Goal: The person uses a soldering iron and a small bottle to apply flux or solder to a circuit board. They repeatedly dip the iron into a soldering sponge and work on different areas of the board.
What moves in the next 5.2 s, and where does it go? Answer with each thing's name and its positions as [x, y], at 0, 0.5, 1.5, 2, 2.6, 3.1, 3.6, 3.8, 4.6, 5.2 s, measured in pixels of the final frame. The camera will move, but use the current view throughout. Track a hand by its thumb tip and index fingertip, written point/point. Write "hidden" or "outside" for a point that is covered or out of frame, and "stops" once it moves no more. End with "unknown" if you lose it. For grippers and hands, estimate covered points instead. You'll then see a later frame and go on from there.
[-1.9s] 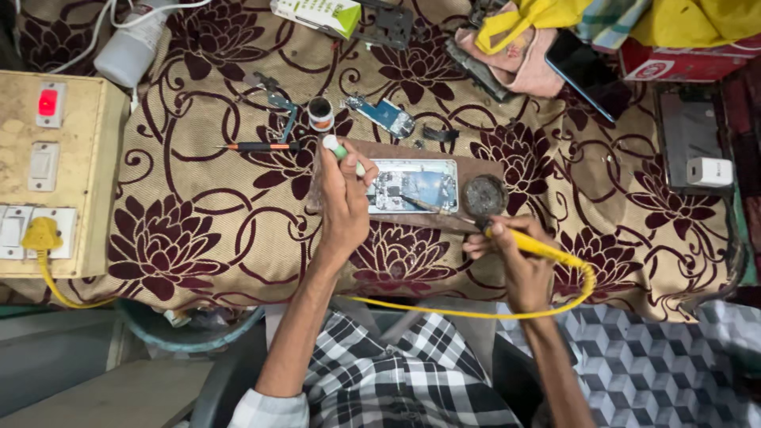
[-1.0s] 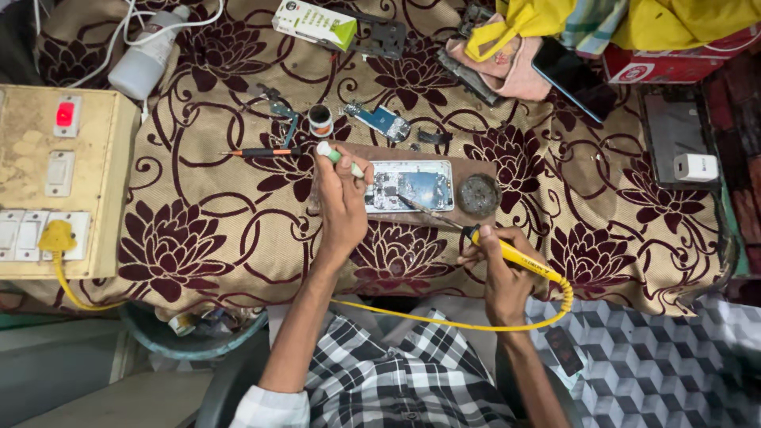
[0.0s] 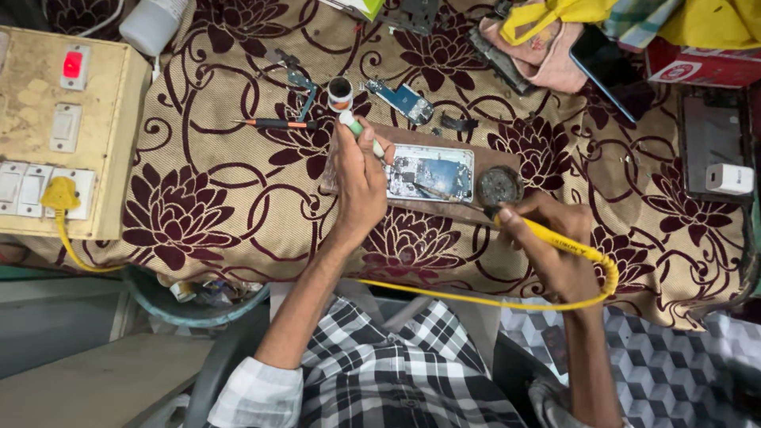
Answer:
yellow soldering iron: [529, 228] [504, 267] [482, 306] [545, 283] [504, 267] [497, 275] [493, 275] [489, 275] [499, 274] [472, 281]
green tool with white cap: [356, 127] [356, 127] [355, 126] [356, 134] [359, 144] [348, 138] [360, 141] [364, 144] [364, 146] [362, 138]
left hand: [366, 132]/[375, 132] [368, 133]/[374, 127] [365, 131]/[375, 128] [361, 137]/[377, 139] [368, 147]/[377, 143] [360, 142]/[373, 136] [371, 144]/[379, 142] [375, 149]/[382, 140] [376, 149]/[379, 146] [371, 141]/[380, 129]
right hand: [511, 218]/[508, 227] [486, 244]/[486, 256] [474, 287]/[488, 276] [552, 289]/[541, 270] [495, 249]/[490, 248] [484, 249]/[481, 251] [480, 248]/[477, 255] [475, 251]/[473, 257] [484, 247]/[483, 251] [455, 248]/[462, 271]

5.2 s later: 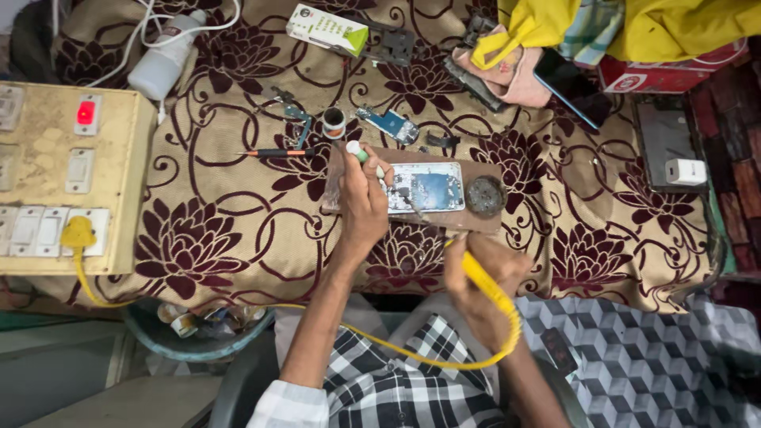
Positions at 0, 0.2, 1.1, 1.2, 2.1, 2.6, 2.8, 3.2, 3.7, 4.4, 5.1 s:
yellow soldering iron: [473, 269] [466, 287] [499, 300] [521, 307] [625, 308] [567, 328] [575, 329] [592, 361] [623, 369] [610, 354] [617, 363]
green tool with white cap: [360, 155] [360, 153] [355, 151] [357, 152] [480, 193] [479, 235] [477, 248] [476, 291] [478, 298] [494, 298] [507, 309]
round tin with soldering sponge: [484, 195] [484, 195] [484, 195] [484, 195] [483, 196] [489, 202] [486, 209] [488, 226] [483, 239] [494, 242] [512, 250]
left hand: [369, 157]/[376, 146] [369, 155]/[376, 155] [366, 155]/[372, 154] [370, 157]/[373, 151] [505, 215]/[468, 175] [495, 229]/[489, 184] [490, 231]/[483, 191] [496, 264]/[477, 225] [493, 269]/[472, 226] [500, 264]/[481, 227] [522, 286]/[497, 235]
right hand: [455, 240]/[463, 261] [452, 258]/[453, 277] [500, 317]/[480, 297] [522, 300]/[510, 302] [612, 292]/[637, 283] [553, 310]/[565, 292] [560, 311]/[573, 309] [577, 329]/[576, 327] [612, 336]/[603, 339] [596, 329]/[582, 327] [610, 336]/[600, 342]

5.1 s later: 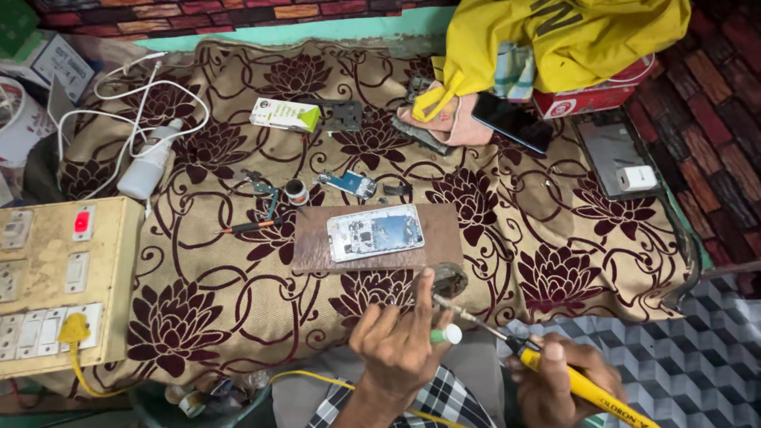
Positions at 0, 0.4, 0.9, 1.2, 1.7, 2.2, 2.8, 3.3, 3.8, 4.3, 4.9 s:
yellow soldering iron: [565, 376] [565, 364] [560, 360] [562, 349] [600, 317] [564, 307] [491, 277] [481, 264] [477, 264] [477, 265] [478, 272]
green tool with white cap: [442, 335] [435, 327] [446, 328] [435, 319] [435, 243] [431, 238] [394, 278] [296, 239] [298, 218] [317, 230] [316, 235]
round tin with soldering sponge: [446, 281] [436, 274] [450, 284] [436, 280] [439, 240] stops
left hand: [454, 312]/[423, 269] [447, 297]/[418, 263] [453, 306]/[427, 270] [441, 301]/[417, 266] [458, 258]/[417, 225] [458, 261]/[418, 222] [400, 280]/[388, 281] [300, 235]/[307, 223] [303, 216]/[309, 205] [317, 228]/[327, 218] [314, 236]/[325, 226]
right hand: [554, 350]/[546, 357] [553, 339]/[550, 331] [547, 330]/[536, 342] [556, 321]/[547, 334] [619, 324]/[594, 307] [580, 310]/[572, 306] [495, 274]/[478, 268] [473, 259]/[467, 247] [469, 256]/[463, 250] [470, 253]/[461, 254] [474, 261]/[467, 261]

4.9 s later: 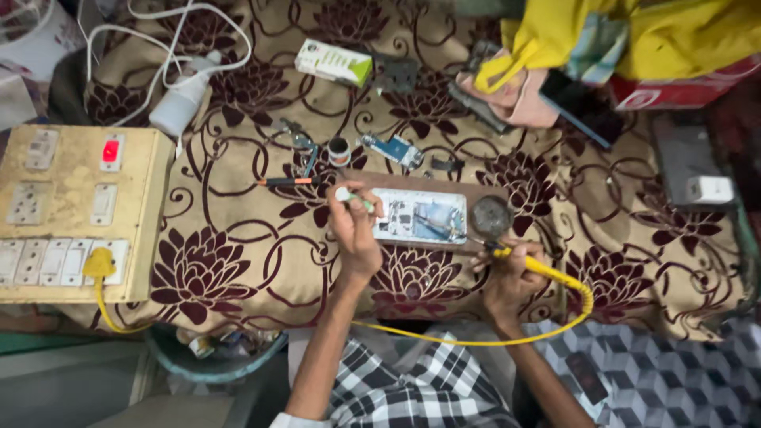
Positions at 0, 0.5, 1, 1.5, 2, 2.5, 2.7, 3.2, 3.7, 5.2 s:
yellow soldering iron: [523, 260] [521, 255] [522, 261] [519, 261] [513, 261] [511, 186] [497, 157] [488, 169] [509, 186] [531, 243]
left hand: [352, 200]/[363, 189] [356, 197]/[366, 189] [356, 201]/[370, 195] [358, 203]/[370, 199] stops
right hand: [522, 249]/[511, 246] [520, 244]/[508, 242] [520, 249]/[507, 245] [515, 246]/[507, 246] [507, 243]/[501, 249] [491, 179]/[494, 190] [480, 157]/[487, 175] [457, 162]/[472, 173] [497, 171]/[489, 191] [527, 221]/[522, 232]

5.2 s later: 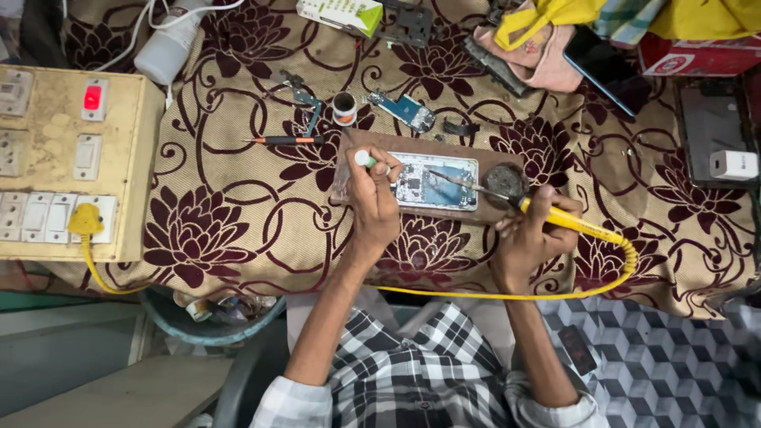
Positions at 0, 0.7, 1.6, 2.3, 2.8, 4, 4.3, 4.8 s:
yellow soldering iron: [551, 214] [538, 223] [531, 225] [526, 225] [530, 230] [531, 228] [531, 228] [539, 232]
right hand: [549, 190]/[541, 202] [534, 205]/[531, 214] [531, 202]/[525, 217] [526, 202]/[524, 219] [530, 207]/[523, 220] [533, 209]/[523, 223] [531, 205]/[521, 221] [539, 209]/[530, 224]

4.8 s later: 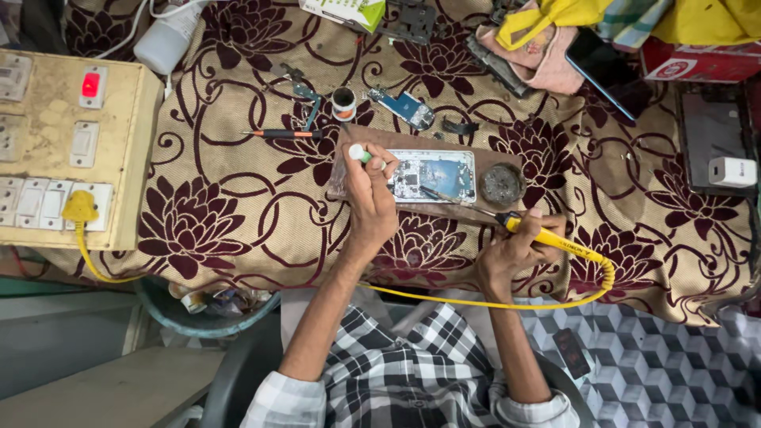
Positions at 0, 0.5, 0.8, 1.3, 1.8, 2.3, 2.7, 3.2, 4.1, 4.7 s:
yellow soldering iron: [537, 233] [532, 227] [537, 227] [535, 202] [543, 228] [537, 223] [541, 189] [541, 183] [556, 233] [578, 243]
right hand: [538, 210]/[529, 225] [533, 203]/[519, 220] [538, 206]/[525, 221] [521, 199]/[516, 186] [547, 205]/[531, 220] [538, 202]/[525, 217] [528, 173]/[521, 195] [533, 170]/[526, 195] [563, 217]/[532, 231] [589, 224]/[568, 231]

